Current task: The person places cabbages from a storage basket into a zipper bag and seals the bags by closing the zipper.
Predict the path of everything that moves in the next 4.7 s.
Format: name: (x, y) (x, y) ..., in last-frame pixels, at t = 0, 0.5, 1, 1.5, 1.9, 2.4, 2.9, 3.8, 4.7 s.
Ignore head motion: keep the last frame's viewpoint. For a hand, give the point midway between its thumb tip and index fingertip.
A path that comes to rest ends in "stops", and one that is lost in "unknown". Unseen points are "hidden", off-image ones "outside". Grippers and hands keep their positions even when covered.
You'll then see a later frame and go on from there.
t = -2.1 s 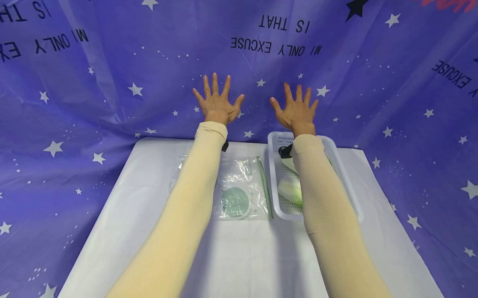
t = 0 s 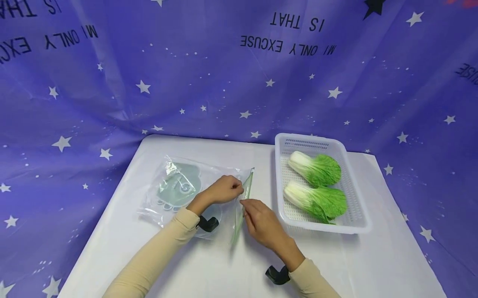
clear zipper bag: (198, 199) (202, 187) (201, 198) (200, 198) (200, 197) (200, 197) (200, 197) (196, 197) (194, 194)
napa cabbage: (317, 201) (317, 201) (317, 201) (317, 201) (317, 201) (312, 198) (312, 198) (279, 201) (233, 215)
left hand: (236, 191) (220, 182) (231, 195) (225, 191) (230, 188) (233, 188) (233, 188) (228, 187) (229, 190)
right hand: (242, 207) (240, 220) (235, 211) (234, 218) (242, 212) (313, 194) (316, 198) (287, 194) (240, 206)

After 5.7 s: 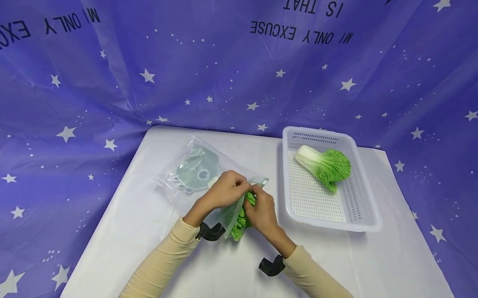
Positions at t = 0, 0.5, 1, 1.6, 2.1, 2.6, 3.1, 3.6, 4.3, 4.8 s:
clear zipper bag: (209, 184) (205, 187) (200, 184) (222, 170) (225, 140) (202, 165) (209, 196) stops
napa cabbage: (232, 209) (234, 205) (232, 197) (229, 168) (219, 161) (182, 173) (191, 195) stops
napa cabbage: (324, 165) (324, 165) (324, 165) (324, 165) (324, 165) (324, 165) (324, 165) (323, 165) (315, 169) (299, 192)
left hand: (241, 190) (235, 185) (226, 175) (194, 135) (178, 97) (208, 124) (245, 166) (243, 173) (238, 168) (237, 167)
right hand: (244, 196) (253, 195) (253, 216) (255, 172) (275, 125) (259, 179) (299, 169) (321, 163) (325, 164) (310, 186)

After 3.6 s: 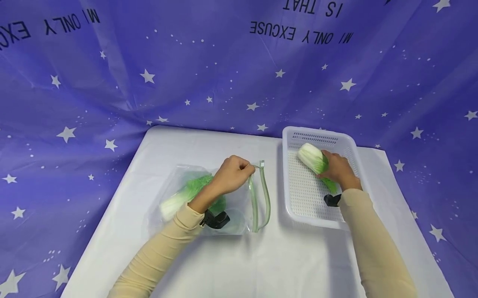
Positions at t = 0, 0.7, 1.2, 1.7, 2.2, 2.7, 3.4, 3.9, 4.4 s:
clear zipper bag: (208, 199) (207, 198) (206, 198) (206, 198) (205, 200) (204, 196) (222, 170) (226, 170) (249, 171)
napa cabbage: (190, 197) (190, 197) (190, 197) (190, 197) (190, 197) (190, 197) (206, 183) (209, 176) (234, 174)
napa cabbage: (323, 165) (315, 168) (299, 191) (268, 205) (249, 205) (244, 201) (255, 169) (247, 164) (232, 185)
left hand: (243, 173) (238, 168) (237, 167) (241, 170) (243, 172) (238, 167) (211, 137) (203, 134) (200, 147)
right hand: (321, 163) (325, 164) (310, 186) (269, 199) (253, 196) (260, 195) (261, 184) (271, 165) (294, 143)

